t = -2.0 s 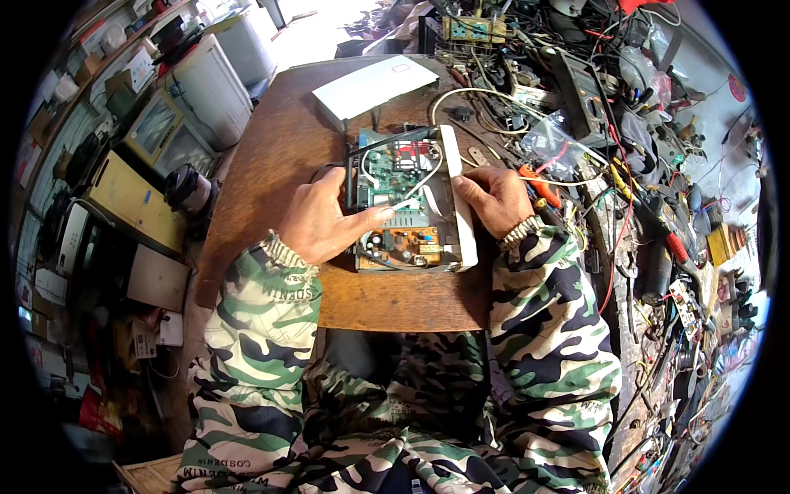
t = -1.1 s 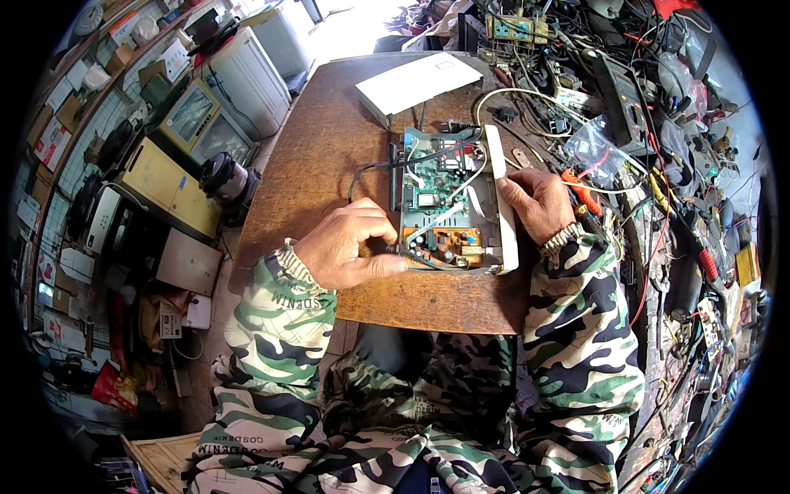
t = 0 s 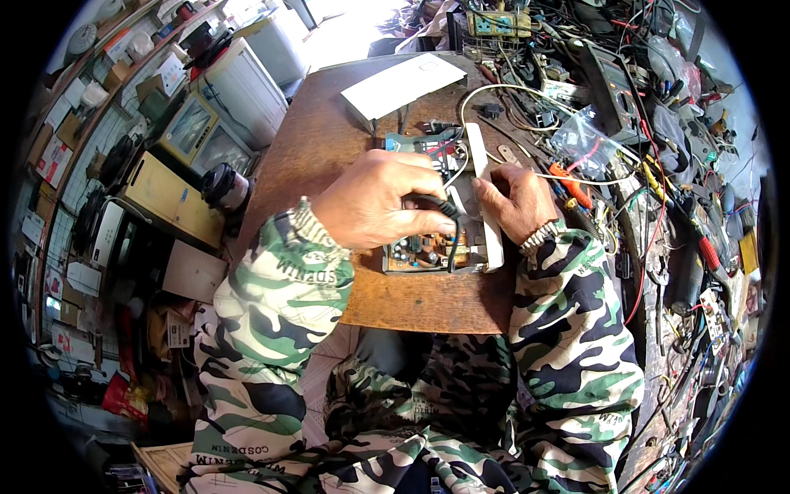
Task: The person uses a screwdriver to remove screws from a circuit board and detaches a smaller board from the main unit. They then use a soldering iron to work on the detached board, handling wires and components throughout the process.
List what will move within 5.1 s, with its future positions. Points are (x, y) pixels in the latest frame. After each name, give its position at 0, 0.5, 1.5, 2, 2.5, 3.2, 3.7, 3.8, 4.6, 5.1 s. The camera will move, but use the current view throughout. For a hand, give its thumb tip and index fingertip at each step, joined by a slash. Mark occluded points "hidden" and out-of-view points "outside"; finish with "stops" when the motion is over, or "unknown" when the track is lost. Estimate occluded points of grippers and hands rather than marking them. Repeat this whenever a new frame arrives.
black power cord: (426, 201) (472, 192) (336, 167) stops
blue-white ribbon cable: (407, 225) (407, 225) (407, 225) (407, 225) (407, 225) (407, 225) (411, 234) (412, 236) (433, 217) (421, 208)
open set-top box chassis with green board: (439, 200) (455, 198) (416, 194) (416, 194) (416, 194) (416, 194) (416, 194) (416, 194) (438, 200) (437, 201)
left hand: (443, 234)/(433, 205) (476, 194)/(462, 180) (411, 219)/(420, 205) (407, 224)/(419, 218) (411, 226)/(418, 221) (406, 230)/(408, 225) (413, 236)/(419, 227) (412, 231)/(421, 222) (413, 249)/(422, 231) (409, 242)/(400, 227)
right hand: (477, 183)/(491, 185) (493, 184)/(507, 186) (451, 207)/(456, 204) (443, 212)/(448, 208) (452, 214)/(455, 209) (450, 216)/(448, 207) (446, 202)/(447, 193) (464, 213)/(459, 202) (488, 196)/(485, 176) (491, 189)/(494, 183)

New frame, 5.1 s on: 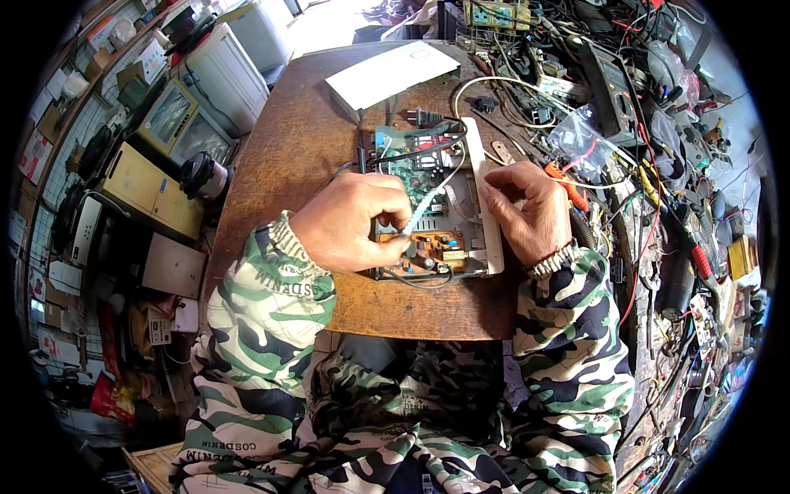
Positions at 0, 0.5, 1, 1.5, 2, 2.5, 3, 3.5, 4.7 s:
red-handled screwdriver: (693, 251) (693, 251) (693, 251) (693, 251) (693, 251) (704, 232) (443, 142) (429, 155) (412, 175)
blue-white ribbon cable: (418, 212) (366, 192) (351, 165) (347, 163) (324, 173) (341, 169) (349, 165) (341, 164) (352, 169)
open set-top box chassis with green board: (432, 201) (407, 190) stops
left hand: (400, 243)/(392, 228) (367, 223)/(356, 219) (348, 196)/(344, 199) (348, 188)/(333, 199) (325, 191)/(307, 203) (358, 183)/(338, 192) (360, 189)/(344, 194) (351, 190)/(333, 196) (363, 193)/(346, 200)
right hand: (488, 190)/(491, 183) (491, 191)/(492, 188) (614, 158)/(611, 161) (586, 204)/(597, 206) (623, 265)/(633, 269) (706, 225)/(713, 231) (487, 123)/(499, 71) (450, 156)/(459, 111) (440, 175)/(437, 141)

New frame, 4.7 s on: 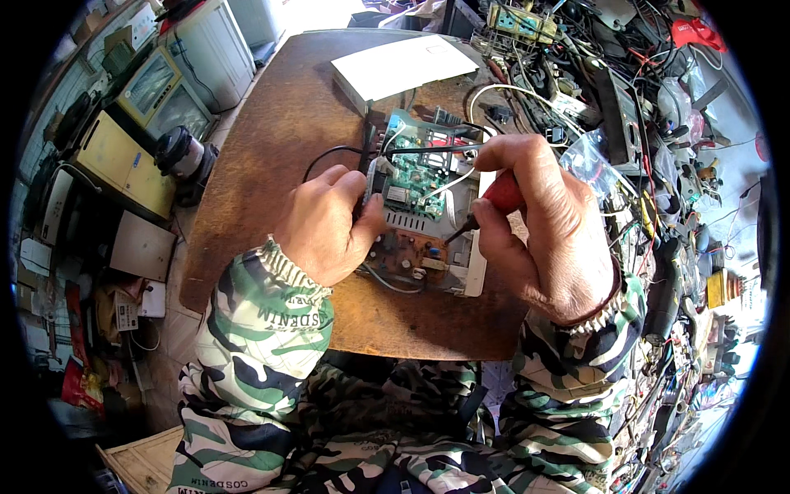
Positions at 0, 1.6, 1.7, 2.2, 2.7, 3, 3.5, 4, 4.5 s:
red-handled screwdriver: (484, 212) (506, 220) (493, 218) (506, 218) (516, 217) (523, 213) (524, 212) (517, 207) (515, 203)
right hand: (482, 200)/(491, 165) (496, 198)/(506, 151) (483, 194)/(504, 148) (501, 189)/(514, 155) (501, 193)/(512, 137) (484, 187)/(513, 134) (505, 192)/(519, 142) (506, 184)/(518, 132) (496, 183)/(513, 128)

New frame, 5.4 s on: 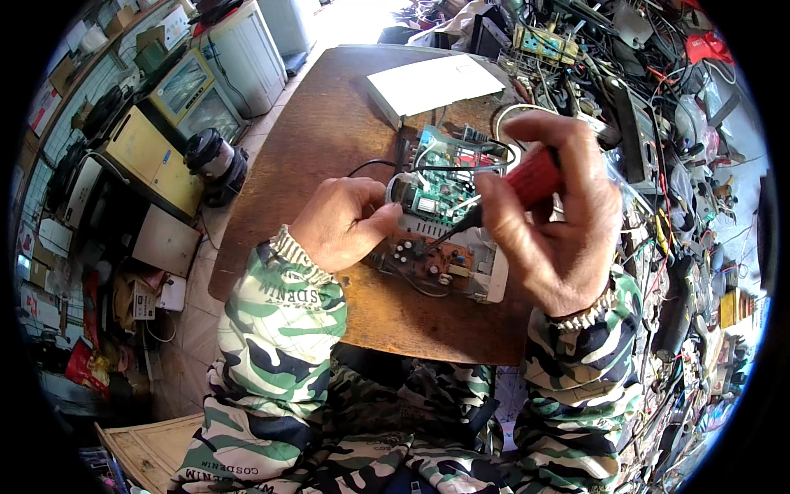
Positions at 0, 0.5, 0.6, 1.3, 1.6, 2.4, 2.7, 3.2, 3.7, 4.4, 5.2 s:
red-handled screwdriver: (496, 204) (442, 222) (444, 221) (446, 237) (429, 240) (431, 244) (432, 240) (437, 237) (438, 234) (449, 223) (565, 156)
blue-white ribbon cable: (391, 186) (398, 190) (403, 189) hidden hidden hidden hidden (404, 187) (404, 187) (412, 188) (416, 193)
left hand: (395, 210)/(382, 219) (410, 224)/(394, 231) (413, 223)/(393, 232) (421, 219)/(402, 226) (421, 219)/(404, 223) (415, 222)/(398, 225) (415, 224)/(400, 226) (413, 219)/(397, 226) (413, 220)/(391, 226) (413, 218)/(397, 227) (421, 224)/(401, 222)
right hand: (483, 181)/(506, 127) (425, 223)/(430, 175) (426, 221)/(431, 172) (435, 238)/(440, 212) (422, 241)/(423, 219) (429, 235)/(431, 206) (428, 235)/(439, 214) (426, 234)/(441, 202) (428, 232)/(439, 198) (458, 226)/(446, 182) (589, 139)/(596, 127)

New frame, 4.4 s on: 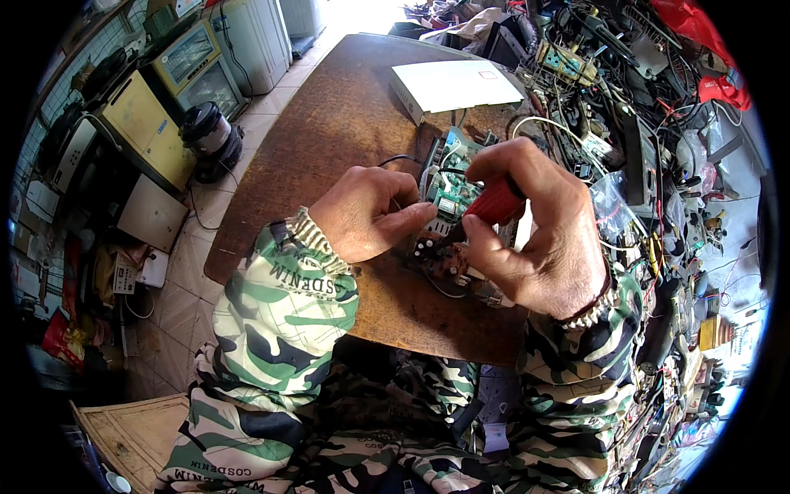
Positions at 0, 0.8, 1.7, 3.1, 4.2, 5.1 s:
red-handled screwdriver: (475, 219) (577, 169) (612, 171) (609, 193) (607, 194) (587, 198)
blue-white ribbon cable: (425, 182) (444, 187) (469, 233) stops
left hand: (425, 211)/(406, 219) (433, 218)/(412, 214) (520, 118)/(507, 121) (509, 127)/(510, 124) (473, 153)/(470, 148) (475, 262)/(468, 251)
right hand: (484, 223)/(478, 178) (601, 156)/(609, 146) (632, 160)/(634, 162) (633, 165)/(629, 182) (647, 156)/(636, 165) (615, 159)/(610, 174)

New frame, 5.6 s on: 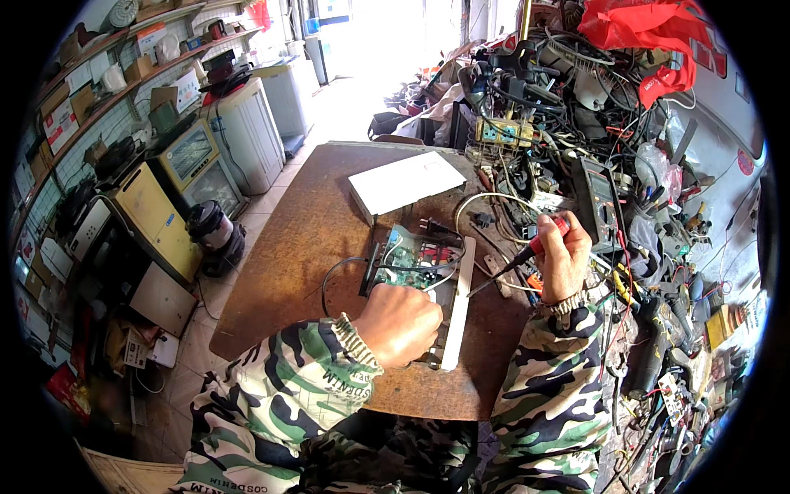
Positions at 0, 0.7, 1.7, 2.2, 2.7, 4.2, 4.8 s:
red-handled screwdriver: (518, 258) (518, 260) (533, 250) (521, 260) (528, 260) (480, 242) (480, 242)
small orange circuit board: (423, 352) (423, 352) (423, 352) (423, 352) (423, 352) (398, 327) (377, 296)
black power cord: (339, 263) (339, 263) (339, 263) (339, 263) (339, 263) (339, 263) (314, 287)
blue-white ribbon cable: (395, 310) (395, 310) (395, 310) (395, 310) (395, 310) (375, 276) (344, 223)
left hand: (430, 334)/(418, 324) (427, 332)/(416, 328) (424, 220)/(414, 216) (433, 212)/(424, 207) (391, 273)/(391, 262) (357, 303)/(365, 296) (345, 246)/(350, 246)
right hand: (543, 216)/(542, 232) (542, 215)/(542, 231) (556, 211)/(551, 221) (539, 219)/(542, 234) (540, 225)/(549, 240) (501, 242)/(510, 232) (497, 241)/(503, 235)

